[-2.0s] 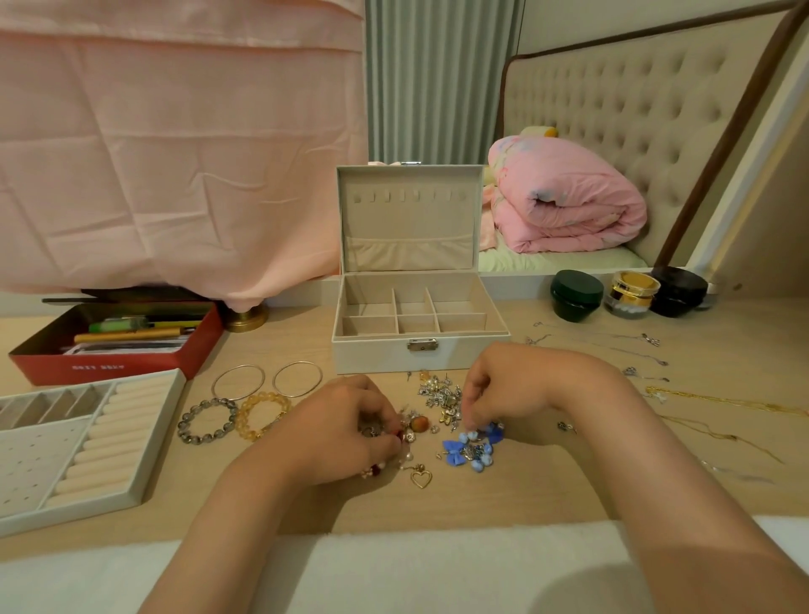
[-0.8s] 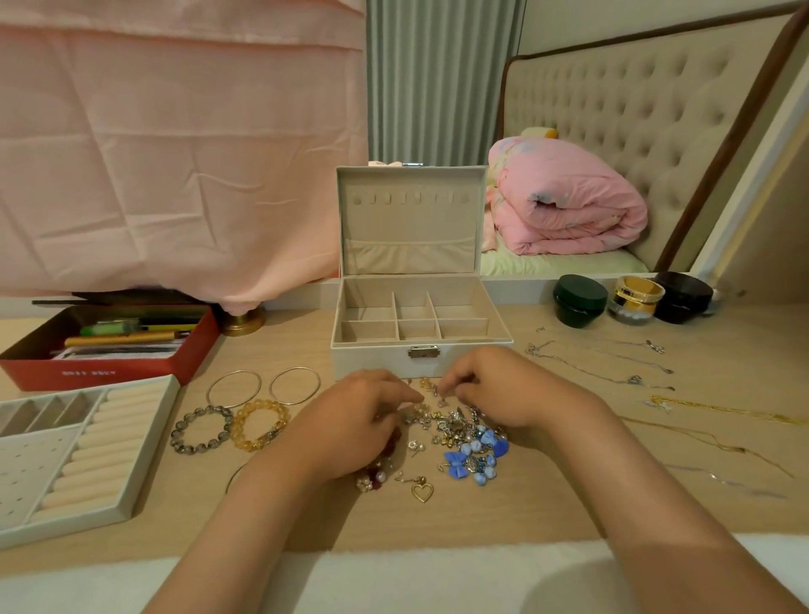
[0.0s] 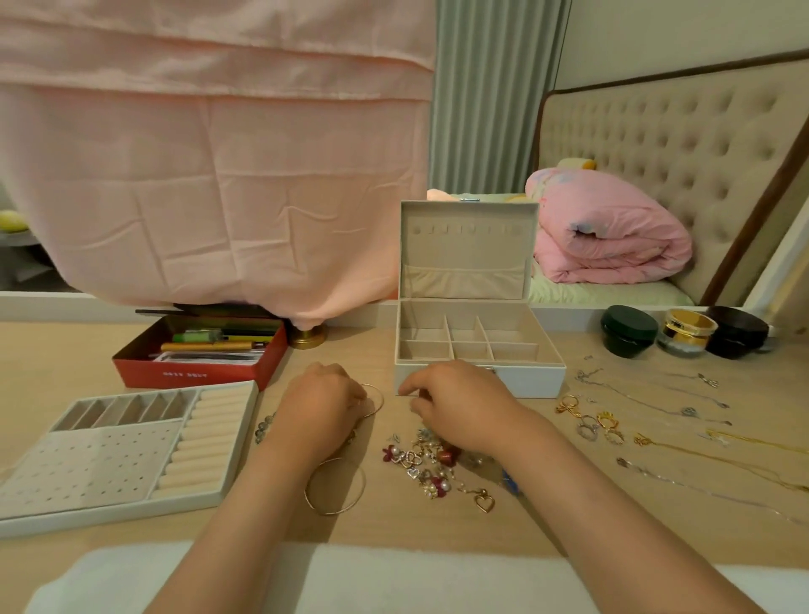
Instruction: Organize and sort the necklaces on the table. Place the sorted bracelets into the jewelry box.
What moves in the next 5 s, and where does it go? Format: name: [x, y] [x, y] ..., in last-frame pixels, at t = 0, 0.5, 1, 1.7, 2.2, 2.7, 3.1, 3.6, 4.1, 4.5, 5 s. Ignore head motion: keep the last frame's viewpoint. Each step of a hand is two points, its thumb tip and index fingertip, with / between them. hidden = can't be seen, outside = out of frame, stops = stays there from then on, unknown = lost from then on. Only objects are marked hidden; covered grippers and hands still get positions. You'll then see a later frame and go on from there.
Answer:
thin silver bangle: [362, 400] [361, 403] [423, 328] hidden hidden hidden hidden hidden hidden hidden hidden
thin silver bangle: [335, 486] [335, 486] [335, 486] [335, 486] [336, 485] [377, 383] [427, 314] [423, 331] hidden hidden hidden
thin silver bangle: [305, 396] [305, 396] [305, 396] [305, 396] [305, 396] hidden hidden hidden hidden [306, 395] [318, 376]
left hand: [365, 395]/[371, 387] [358, 406]/[367, 408] [403, 332]/[407, 309] [355, 386]/[364, 376] [329, 505]/[336, 494] [374, 375]/[372, 373] [414, 301]/[422, 291] [421, 330]/[430, 302] [339, 365]/[352, 346] [297, 397]/[304, 393] [311, 372]/[321, 365]
right hand: [411, 393]/[395, 384] [377, 401]/[382, 408] [440, 307]/[434, 315] [375, 355]/[368, 360] [354, 492]/[359, 499] [392, 365]/[388, 366] [439, 296]/[434, 298] [434, 318]/[426, 323] [359, 335]/[349, 341] [326, 397]/[314, 395] [319, 365]/[328, 373]

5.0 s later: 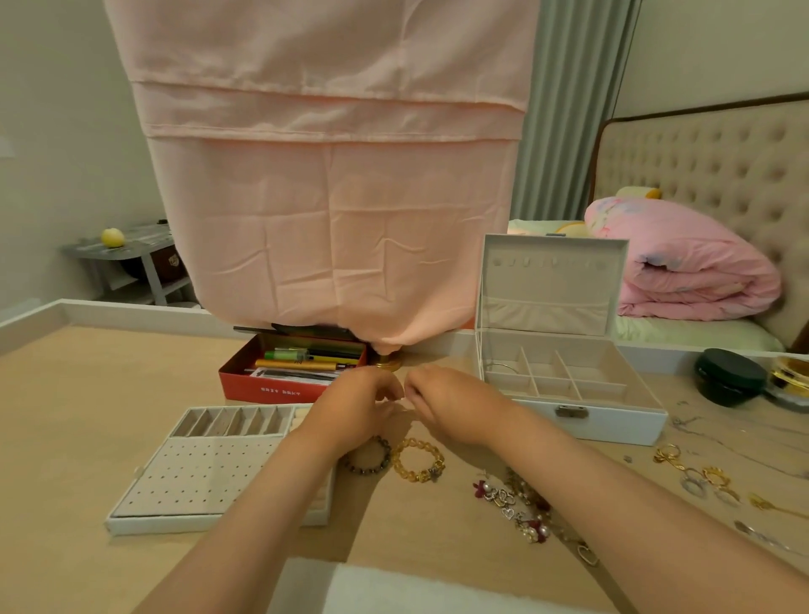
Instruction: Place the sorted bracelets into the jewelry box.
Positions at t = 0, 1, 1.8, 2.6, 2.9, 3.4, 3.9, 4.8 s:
thin silver bangle: [402, 403] [510, 381] hidden hidden hidden hidden hidden hidden
amber bead bracelet: [418, 461] [418, 461] [412, 461] [577, 382] [609, 384] [603, 399] stops
dark gray bead bracelet: [367, 454] [367, 454] [367, 454] [367, 454] [367, 454] [367, 454] [365, 457] [478, 402]
left hand: [399, 398]/[407, 393] [512, 383]/[508, 357] [417, 474]/[425, 459] [572, 367]/[569, 362] [603, 372]/[601, 373] [581, 379]/[575, 373] [394, 434]/[401, 422] [464, 384]/[463, 384]
right hand: [407, 393]/[415, 401] [517, 377]/[510, 384] [427, 470]/[426, 468] [588, 364]/[580, 352] [621, 371]/[611, 361] [606, 374]/[587, 364] [425, 438]/[403, 438] [481, 392]/[478, 378]

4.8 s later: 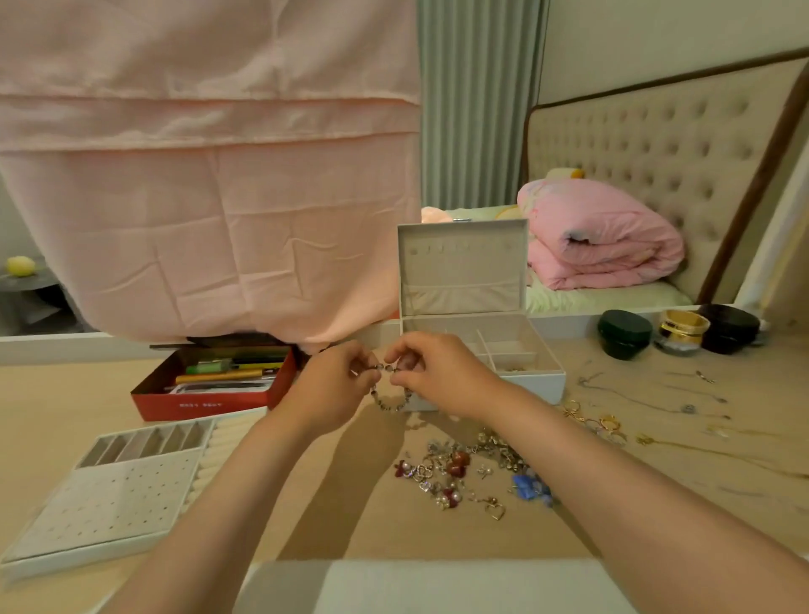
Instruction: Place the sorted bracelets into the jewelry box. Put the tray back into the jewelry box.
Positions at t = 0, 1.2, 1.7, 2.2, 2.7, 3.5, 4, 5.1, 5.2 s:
dark gray bead bracelet: [391, 386] [501, 348] [501, 348] [501, 348] [501, 348] hidden hidden hidden hidden
white jewelry organizer tray: [142, 485] [142, 485] [142, 485] [176, 476] [227, 472] [444, 339] [486, 333] [467, 348] [467, 349]
left hand: [376, 372]/[375, 372] [487, 333]/[488, 324] [346, 384]/[348, 382] [170, 464]/[148, 434] [195, 484]/[153, 448] [414, 385]/[377, 312] [462, 363]/[423, 309] [431, 358]/[405, 331] [432, 362]/[403, 332]
right hand: [392, 377]/[388, 364] [523, 321]/[505, 313] [354, 391]/[337, 382] [204, 497]/[222, 450] [257, 520]/[286, 462] [490, 385]/[497, 320] [530, 368]/[529, 319] [513, 356]/[521, 331] [512, 359]/[520, 335]

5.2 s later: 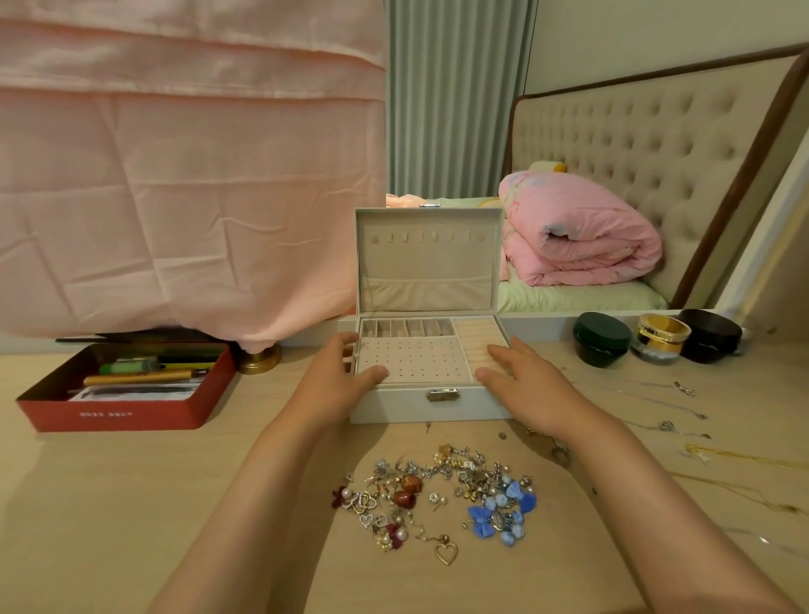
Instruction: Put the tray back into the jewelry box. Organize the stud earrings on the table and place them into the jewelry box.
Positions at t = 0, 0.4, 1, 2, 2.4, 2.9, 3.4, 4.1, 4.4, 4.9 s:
small silver stud earring: [502, 436] [502, 436] hidden [450, 381] [443, 371] [463, 356] [446, 369] [453, 374] stops
small silver stud earring: [430, 429] [430, 429] hidden hidden hidden hidden hidden hidden hidden [409, 446]
left hand: [386, 367]/[357, 332] [380, 366]/[349, 329] [436, 432]/[427, 443] [446, 383]/[450, 382] [440, 367]/[446, 374] [437, 352]/[449, 351] [440, 364]/[444, 361] [442, 369]/[445, 364] [426, 407]/[428, 412] [404, 451]/[411, 456]
right hand: [478, 367]/[489, 339] [473, 371]/[486, 342] [523, 434]/[500, 428] [454, 381]/[454, 361] [449, 372]/[440, 366] [463, 356]/[457, 346] [451, 369]/[441, 360] [458, 359]/[454, 358] [447, 425]/[427, 418] [410, 443]/[409, 448]

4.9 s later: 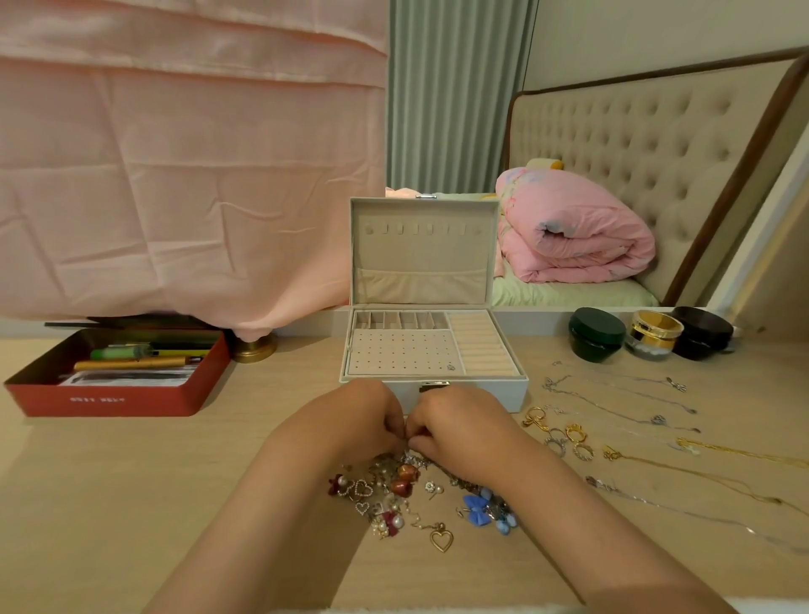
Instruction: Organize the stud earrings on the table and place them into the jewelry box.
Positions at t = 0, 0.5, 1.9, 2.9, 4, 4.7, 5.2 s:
small silver stud earring: [407, 437] [428, 357] [447, 358] stops
sparkly silver stud earring: hidden hidden hidden [435, 438] [439, 363] [415, 309] [361, 317]
left hand: [402, 442]/[409, 447] [425, 360]/[435, 359] [434, 358]/[440, 352] [430, 437]/[440, 439] [436, 365]/[437, 374] [406, 314]/[416, 313] [346, 316]/[352, 321]
right hand: [407, 434]/[407, 439] [434, 357]/[427, 356] [448, 348]/[446, 354] [444, 435]/[442, 438] [446, 360]/[428, 347] [418, 313]/[415, 303] [367, 320]/[359, 314]

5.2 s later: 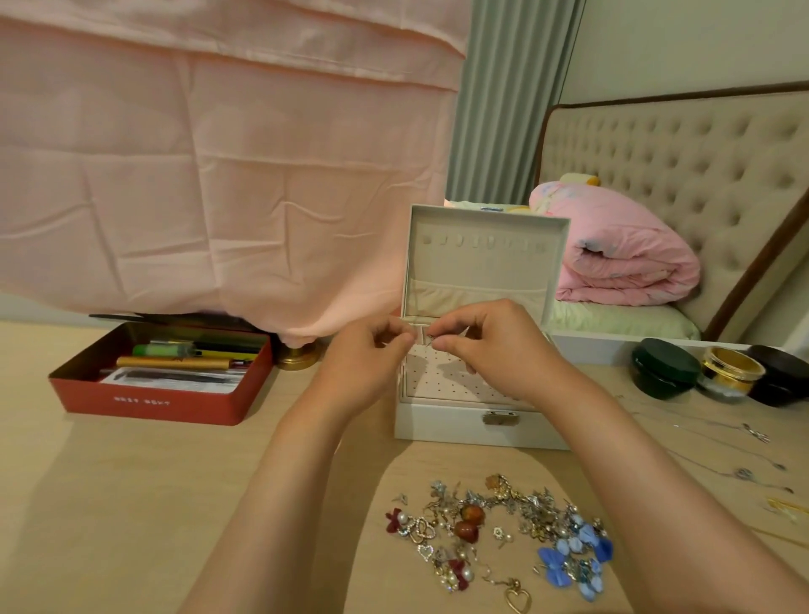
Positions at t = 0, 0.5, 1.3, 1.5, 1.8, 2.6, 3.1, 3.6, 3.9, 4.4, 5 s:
sparkly silver stud earring: [426, 335] [411, 368] [419, 373] stops
tiny silver stud earring: [401, 499] [401, 499] [404, 494] [405, 493] [406, 492] [412, 442] [450, 365] [424, 367] stops
left hand: [409, 333]/[416, 339] [401, 361]/[404, 352] [408, 391]/[410, 389] [401, 454]/[413, 461] [403, 494]/[411, 494] [412, 444]/[397, 407] [408, 371]/[414, 357] [414, 374]/[419, 359] [415, 374]/[420, 357] [417, 376]/[421, 360] [423, 448]/[420, 458]
right hand: [433, 339]/[425, 333] [415, 366]/[407, 364] [437, 461]/[412, 456] [428, 480]/[409, 471] [411, 495]/[406, 485] [414, 448]/[406, 440] [455, 368]/[449, 359] [430, 363]/[422, 360] [432, 362]/[423, 360] [431, 362]/[420, 342] [438, 485]/[419, 477]

